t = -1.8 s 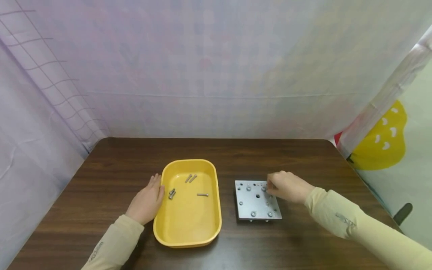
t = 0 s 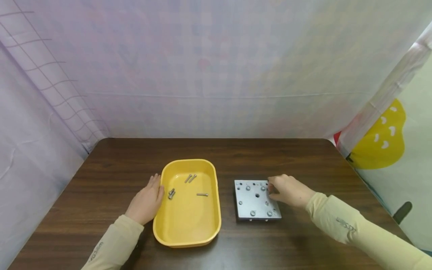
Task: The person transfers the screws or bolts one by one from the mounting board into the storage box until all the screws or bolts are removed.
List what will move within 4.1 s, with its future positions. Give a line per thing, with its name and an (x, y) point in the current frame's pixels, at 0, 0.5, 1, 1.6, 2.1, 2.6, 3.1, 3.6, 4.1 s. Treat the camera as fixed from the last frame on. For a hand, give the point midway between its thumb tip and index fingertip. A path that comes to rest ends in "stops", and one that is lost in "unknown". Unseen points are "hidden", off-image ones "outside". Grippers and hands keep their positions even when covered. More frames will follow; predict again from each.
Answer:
silver socket-head bolt: (269, 195) (270, 195) (270, 194) (269, 194) (270, 191) (263, 178) (235, 174) (210, 174) (192, 199)
right hand: (274, 193) (275, 193) (275, 192) (276, 194) (276, 187) (270, 174) (243, 171) (218, 172) (198, 180)

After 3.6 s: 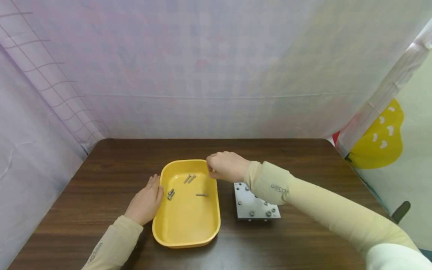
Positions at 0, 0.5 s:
silver socket-head bolt: (209, 174) (191, 199)
right hand: (218, 172) (197, 181)

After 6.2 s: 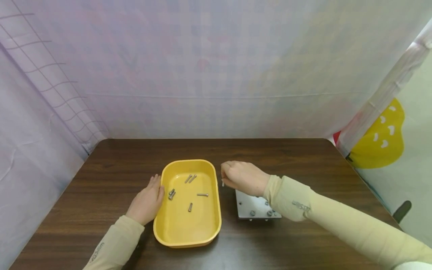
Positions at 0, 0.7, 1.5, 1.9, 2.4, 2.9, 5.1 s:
silver socket-head bolt: (223, 182) (200, 183) (199, 186) (193, 181) stops
right hand: (230, 177) (208, 178) (204, 176) (216, 172) (236, 177) (253, 184) (271, 193)

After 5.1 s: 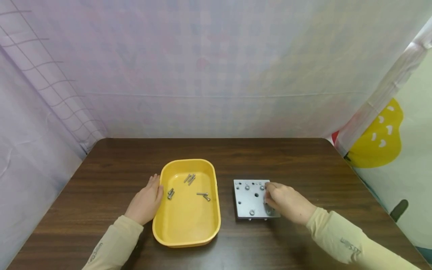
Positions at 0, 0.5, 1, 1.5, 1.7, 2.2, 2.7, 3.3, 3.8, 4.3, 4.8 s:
silver socket-head bolt: (265, 200) (264, 192) (251, 182) (228, 177) (218, 177) (203, 181) (193, 188) (201, 175) stops
right hand: (270, 193) (268, 184) (257, 176) (236, 173) (227, 172) (211, 176) (200, 176) (219, 168) (244, 172) (262, 179) (273, 191)

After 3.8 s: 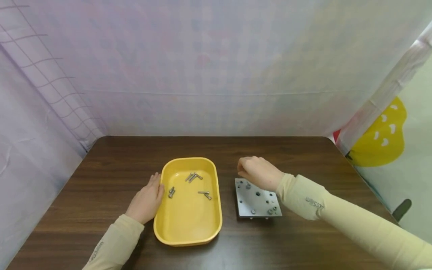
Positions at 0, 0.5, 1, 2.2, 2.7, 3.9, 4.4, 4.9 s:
silver socket-head bolt: (275, 208) (275, 208) (275, 208) (276, 208) (275, 207) (264, 187) (239, 182) (219, 184)
right hand: (244, 172) (263, 179) (274, 191) (279, 205) (280, 204) (270, 182) (247, 178) (225, 177)

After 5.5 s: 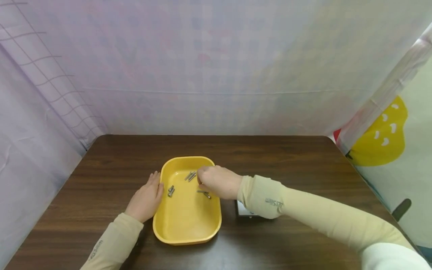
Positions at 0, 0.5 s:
silver socket-head bolt: (198, 188) (192, 195)
right hand: (207, 185) (199, 190)

